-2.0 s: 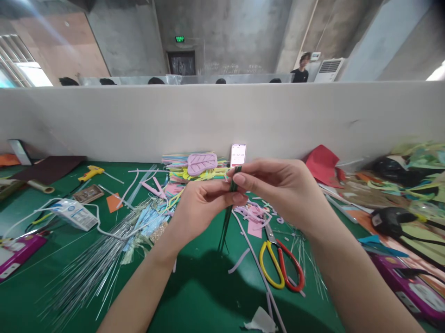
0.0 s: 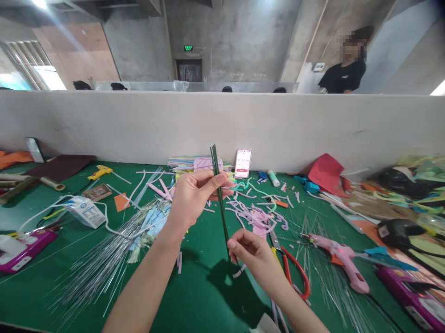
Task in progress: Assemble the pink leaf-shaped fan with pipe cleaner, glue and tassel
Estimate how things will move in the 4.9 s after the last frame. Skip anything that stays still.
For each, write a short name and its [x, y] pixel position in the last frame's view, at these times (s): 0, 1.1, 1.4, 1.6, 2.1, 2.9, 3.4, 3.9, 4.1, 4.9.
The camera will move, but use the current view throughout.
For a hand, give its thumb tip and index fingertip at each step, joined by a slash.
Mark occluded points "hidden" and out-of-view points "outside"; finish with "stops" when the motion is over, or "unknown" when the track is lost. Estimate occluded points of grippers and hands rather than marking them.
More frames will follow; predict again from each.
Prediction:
green floral wire stems: [221, 202] [226, 194] [225, 194] [223, 191] [223, 190] [221, 211] [269, 179] [390, 263] [359, 275] [285, 259]
left hand: [231, 174]/[231, 183] [228, 171]/[231, 178] [229, 171]/[230, 177] [228, 170]/[228, 175] [226, 168]/[228, 172] [240, 185]/[240, 196] [253, 208]/[253, 220] [279, 178]/[281, 190] [329, 180]/[322, 181] [293, 241]/[286, 248]
right hand: [229, 238]/[232, 250] [243, 227]/[237, 223] [240, 227]/[238, 228] [242, 228]/[240, 233] [237, 229]/[237, 229] [242, 200]/[231, 194] [358, 107]/[322, 125] outside outside/[434, 230] [297, 211]/[288, 213]

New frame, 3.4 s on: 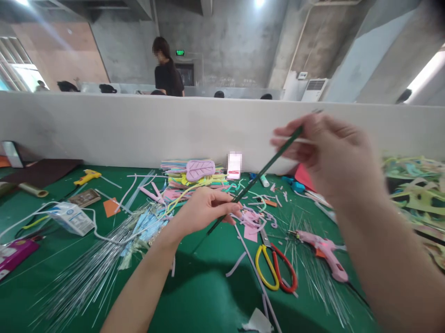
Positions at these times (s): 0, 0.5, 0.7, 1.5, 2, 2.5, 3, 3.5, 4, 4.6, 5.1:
green floral wire stems: [256, 179] [362, 252] [338, 265] [274, 255] [245, 247] [224, 241] [219, 185] [216, 175] [229, 182] [226, 183] [221, 196]
left hand: [242, 207]/[243, 218] [266, 179]/[268, 190] [311, 180]/[305, 181] [280, 237]/[274, 244] [248, 224]/[243, 230] [227, 204]/[222, 209] [219, 167]/[216, 170] [220, 166]/[216, 170] [232, 172]/[226, 176] [228, 170]/[223, 174] [224, 172]/[220, 175]
right hand: [326, 117]/[300, 131] [435, 207]/[424, 206] [407, 219]/[394, 221] [283, 209]/[275, 211] [259, 204]/[257, 208] [294, 186]/[294, 197] [229, 236]/[233, 221] [233, 222]/[230, 214] [242, 220]/[232, 209] [240, 227]/[231, 220] [300, 252]/[311, 266]

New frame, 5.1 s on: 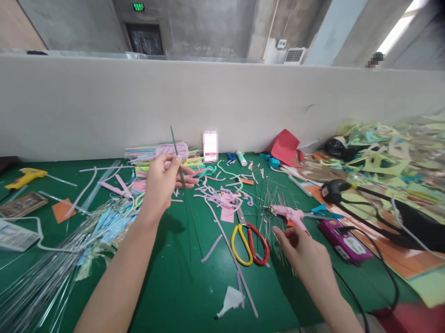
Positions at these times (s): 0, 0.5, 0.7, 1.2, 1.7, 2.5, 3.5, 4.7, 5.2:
green floral wire stems: [184, 185] [205, 206] [215, 219] [306, 201] [428, 176] [275, 162] [283, 184] [295, 222] [308, 214]
pink hot glue gun: [293, 216] [293, 216] [293, 216] [301, 213] [409, 193] [267, 173] [191, 201] [239, 162] [240, 176]
left hand: [184, 157]/[180, 161] [205, 173]/[203, 177] [219, 182]/[217, 185] [255, 188]/[251, 188] [268, 183]/[264, 184] [285, 200]/[285, 198] [202, 216]/[205, 215] [248, 173]/[253, 176] [250, 181]/[246, 180]
right hand: [270, 229]/[280, 240] [268, 224]/[269, 231] [300, 223]/[299, 225] [309, 227]/[317, 236] [385, 208]/[417, 225] [268, 188]/[277, 199] [284, 224]/[280, 230] [280, 237]/[294, 253] [293, 235]/[309, 251]

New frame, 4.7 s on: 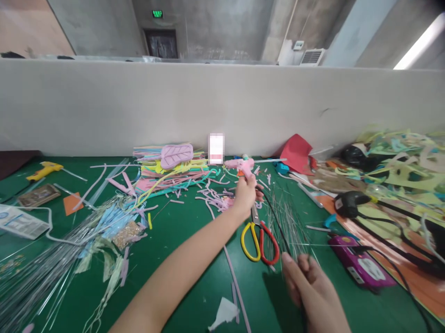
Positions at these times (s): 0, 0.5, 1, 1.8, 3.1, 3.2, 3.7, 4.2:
green floral wire stems: [300, 236] [317, 228] [316, 244] [315, 269] [193, 276] [193, 278] [194, 274] [194, 274]
pink hot glue gun: [244, 166] [245, 181] stops
left hand: [253, 179]/[257, 182] [255, 187]/[251, 185] [237, 209]/[238, 208] [212, 232]/[216, 235] [202, 242]/[191, 258] [201, 245]/[189, 260] [190, 226]/[180, 241] [196, 220]/[189, 236]
right hand: [282, 250]/[297, 270] [298, 249]/[316, 269] unknown

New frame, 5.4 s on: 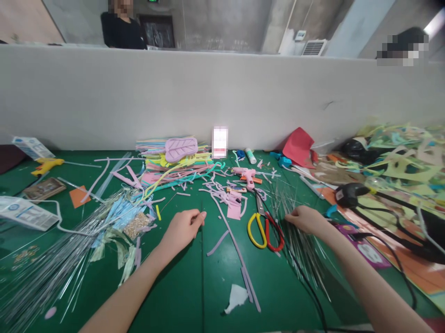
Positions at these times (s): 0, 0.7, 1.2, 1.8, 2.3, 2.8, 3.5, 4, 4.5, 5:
thin silver wire: hidden [295, 230] [311, 226] [304, 191] [217, 158] [212, 192] [206, 187] [208, 198] [208, 195] [216, 199]
left hand: [208, 211]/[201, 228] [207, 212]/[202, 229] [208, 212]/[202, 228] [227, 196]/[236, 196] [227, 204]/[232, 207] [223, 211]/[223, 223] [212, 197]/[211, 211] [217, 206]/[218, 221] [213, 207]/[213, 222] [225, 219]/[225, 228]
right hand: [287, 216]/[298, 227] [288, 222]/[299, 233] [317, 220]/[309, 221] [301, 174]/[291, 175] [220, 169]/[224, 173] [202, 176]/[216, 193] [204, 173]/[201, 171] [207, 187]/[206, 186] [206, 178]/[205, 179] [219, 179]/[224, 177]

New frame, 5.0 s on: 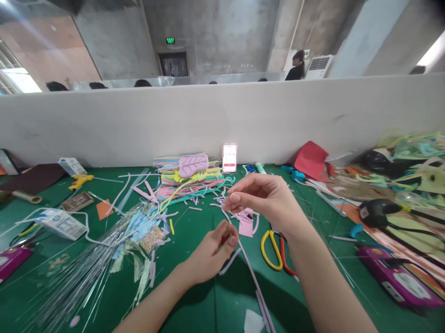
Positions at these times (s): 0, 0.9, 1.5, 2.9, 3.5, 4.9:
thin silver wire: [228, 215] [235, 188] [236, 190] [238, 194] [236, 190] [231, 184]
left hand: [237, 235]/[237, 244] [238, 194]/[236, 205] [238, 195]/[237, 203] [240, 197]/[237, 207] [240, 194]/[236, 205] [239, 188]/[234, 199]
right hand: [230, 197]/[234, 195] [241, 180]/[247, 181] [240, 182]/[246, 183] [241, 184]/[248, 173] [239, 181]/[253, 182] [235, 179]/[231, 164]

